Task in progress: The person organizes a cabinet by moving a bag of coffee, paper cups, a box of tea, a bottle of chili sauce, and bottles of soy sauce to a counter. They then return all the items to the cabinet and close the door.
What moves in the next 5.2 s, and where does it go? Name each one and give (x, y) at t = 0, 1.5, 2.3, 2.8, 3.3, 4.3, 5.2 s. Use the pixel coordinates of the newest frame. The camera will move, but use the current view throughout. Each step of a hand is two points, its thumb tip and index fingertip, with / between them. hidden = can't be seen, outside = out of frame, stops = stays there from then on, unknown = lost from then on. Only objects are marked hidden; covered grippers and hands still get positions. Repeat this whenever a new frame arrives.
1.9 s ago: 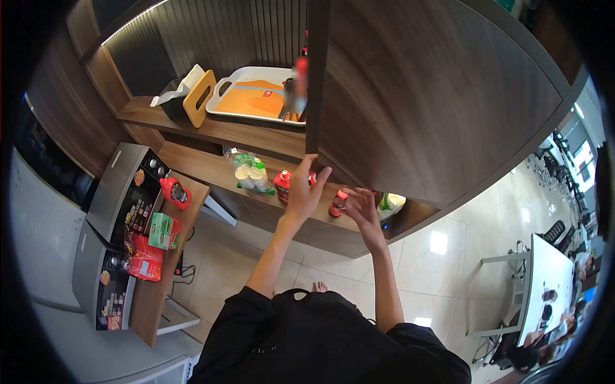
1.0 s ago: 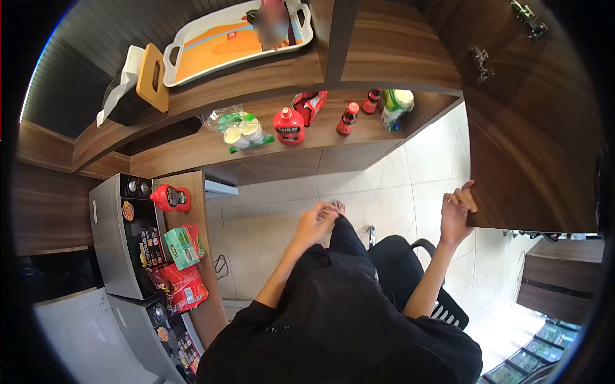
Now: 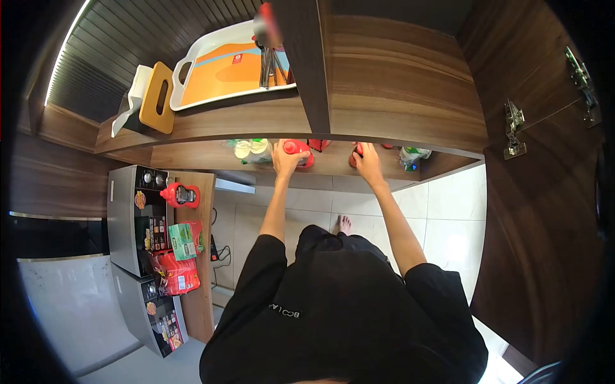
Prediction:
red chili sauce bottle: (299, 154) (438, 165) (450, 31) (428, 13) outside hidden hidden
small dark soy sauce bottle: (357, 156) (492, 182) (474, 48) (467, 39) (463, 25) (461, 21) (461, 21)
left hand: (307, 154)/(289, 142) (452, 198)/(439, 129) (469, 41)/(438, 4) (433, 42)/(393, 19) (420, 28)/(390, 18) (293, 221)/(289, 210) (188, 256)/(172, 259)
right hand: (354, 154)/(357, 143) (519, 183)/(527, 160) (466, 35)/(491, 29) (445, 65)/(474, 55) (444, 62)/(455, 48) (368, 178)/(370, 167) (181, 239)/(165, 237)

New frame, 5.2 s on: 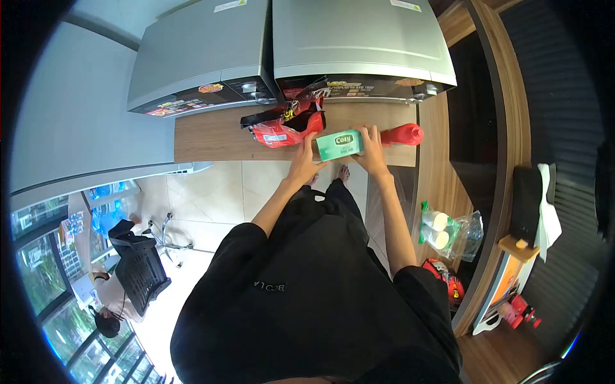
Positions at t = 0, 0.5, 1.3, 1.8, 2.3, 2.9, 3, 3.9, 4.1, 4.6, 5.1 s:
green tea box: (338, 145) (357, 166) (358, 243) (347, 282) (374, 359) outside outside outside outside (493, 363) (487, 363)
red tea box: (349, 151) (347, 144) (334, 171) (384, 261) (417, 383) (456, 374) (462, 370) (491, 347) (492, 346) (482, 348) hidden
left hand: (327, 162)/(317, 133) (329, 166)/(325, 142) (315, 183)/(316, 160) (361, 259)/(369, 244) (402, 372)/(421, 373) (441, 369)/(461, 367) (448, 364)/(465, 369) (470, 346)/(482, 346) (464, 348)/(479, 342) (439, 363)/(455, 355) (416, 346)/(430, 349)
right hand: (353, 153)/(355, 127) (369, 170)/(376, 153) (349, 247)/(350, 254) (340, 287)/(338, 288) (359, 357)/(365, 365) outside outside (429, 380)/outside (445, 383)/outside (487, 352)/(493, 357) (408, 360)/(415, 362)

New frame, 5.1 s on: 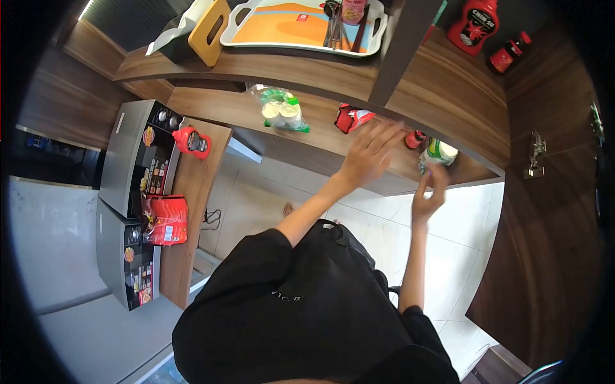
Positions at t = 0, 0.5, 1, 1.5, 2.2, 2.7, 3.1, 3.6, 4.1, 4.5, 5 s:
large red coffee bag: (165, 220) (165, 220) (165, 220) (165, 220) (163, 219) (179, 227) (192, 235) (271, 180) (499, 97) (489, 50) (476, 36)
left hand: (389, 157)/(393, 132) (237, 289)/(237, 291) (242, 281)/(241, 284) (174, 254)/(171, 257) (167, 249)/(163, 247) (179, 257)/(177, 255) (179, 248)/(179, 253) (226, 208)/(222, 206) (490, 90)/(471, 98) (456, 111)/(454, 87) (434, 87)/(427, 57)
right hand: (425, 172)/(432, 160) (364, 261)/(362, 257) (277, 191)/(277, 189) (169, 207)/(166, 195) (161, 201)/(162, 197) (191, 203)/(194, 205) (209, 211)/(215, 210) (341, 173)/(345, 179) (545, 80)/(542, 81) (473, 115)/(487, 107) (451, 105)/(455, 91)

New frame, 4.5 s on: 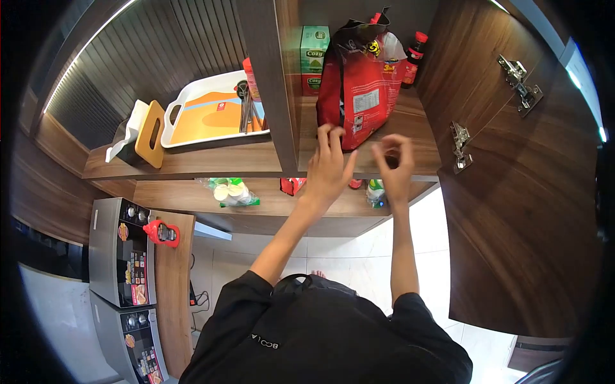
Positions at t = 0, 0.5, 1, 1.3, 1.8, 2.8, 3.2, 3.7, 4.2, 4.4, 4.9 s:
large red coffee bag: (363, 82) (358, 70) (359, 78) stops
red chili sauce bottle: (162, 233) (162, 233) (162, 233) (162, 233) (162, 233) (174, 244) (184, 259) (239, 266) (296, 273) (309, 271) (356, 198)
small dark soy sauce bottle: (356, 183) (356, 183) (356, 183) (356, 183) (356, 183) (356, 183) (356, 183) (356, 183) (355, 184) (361, 192) (397, 241)
left hand: (355, 151)/(345, 131) (338, 134)/(323, 111) (305, 239)/(303, 217) (254, 304)/(247, 298) (192, 287)/(188, 282) (177, 254)/(167, 241) (188, 260)/(177, 254) (246, 273)/(233, 261) (308, 279)/(289, 265) (321, 278)/(301, 262) (372, 216)/(347, 180)
right hand: (376, 145)/(387, 131) (355, 145)/(356, 130) (347, 187)/(346, 184) (274, 251)/(270, 245) (181, 266)/(169, 249) (192, 241)/(191, 230) (266, 251)/(274, 244) (348, 189)/(363, 178) (359, 175)/(360, 171) (363, 191)/(371, 182) (404, 237)/(418, 225)

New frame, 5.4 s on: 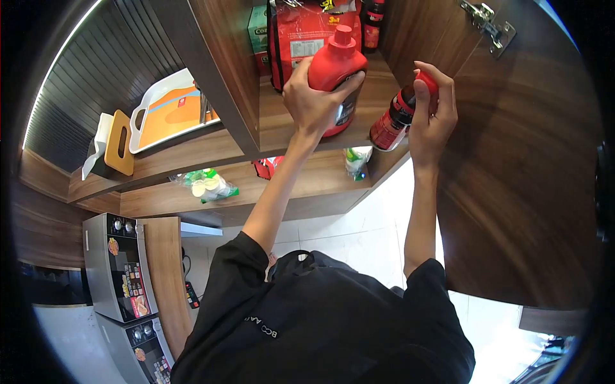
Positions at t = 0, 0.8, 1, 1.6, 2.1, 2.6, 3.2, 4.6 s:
red chili sauce bottle: (336, 82) (338, 63) (339, 63) (367, 55) (393, 64) stops
small dark soy sauce bottle: (401, 113) (374, 25) (370, 30) (379, 8) hidden hidden hidden hidden
opened clear bag of paper cups: (209, 185) (209, 185) (209, 185) (209, 185) (209, 185) (209, 185) (197, 188) (365, 75)
left hand: (362, 78)/(328, 61) (360, 65)/(329, 53) (361, 64)/(330, 52) (379, 93)/(345, 72) (384, 120)/(377, 94) (257, 244)/(257, 243) (185, 207)/(175, 198) (329, 117)/(294, 74)
right hand: (417, 78)/(417, 65) (368, 57)/(386, 43) (367, 64)/(383, 50) (371, 111)/(378, 95) (366, 139)/(374, 124) (319, 243)/(312, 231) (196, 191)/(198, 184) (356, 102)/(387, 82)

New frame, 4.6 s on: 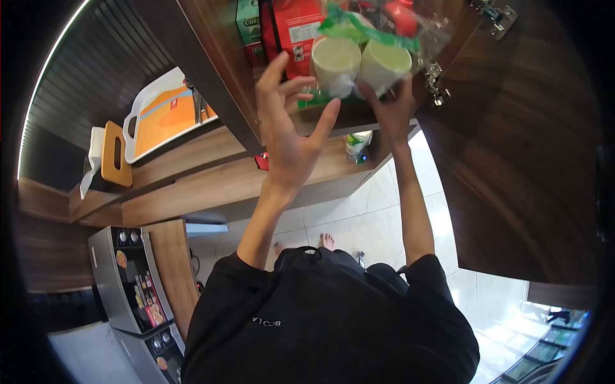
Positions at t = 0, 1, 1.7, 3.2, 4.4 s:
opened clear bag of paper cups: (363, 60) (345, 92) stops
green-labelled pack of paper cups: (358, 145) (355, 158) (352, 165) (362, 67) (383, 78)
slim red and black coffee bag: (262, 161) hidden (278, 169) (320, 233) (328, 213)
left hand: (337, 107)/(297, 65) (274, 160)/(261, 154) (277, 163)/(266, 158) (277, 236)/(281, 225) (270, 228)/(265, 215)
right hand: (359, 88)/(388, 65) (353, 142)/(361, 134) (346, 176)/(349, 165) (416, 49)/(414, 27) (371, 118)/(407, 95)

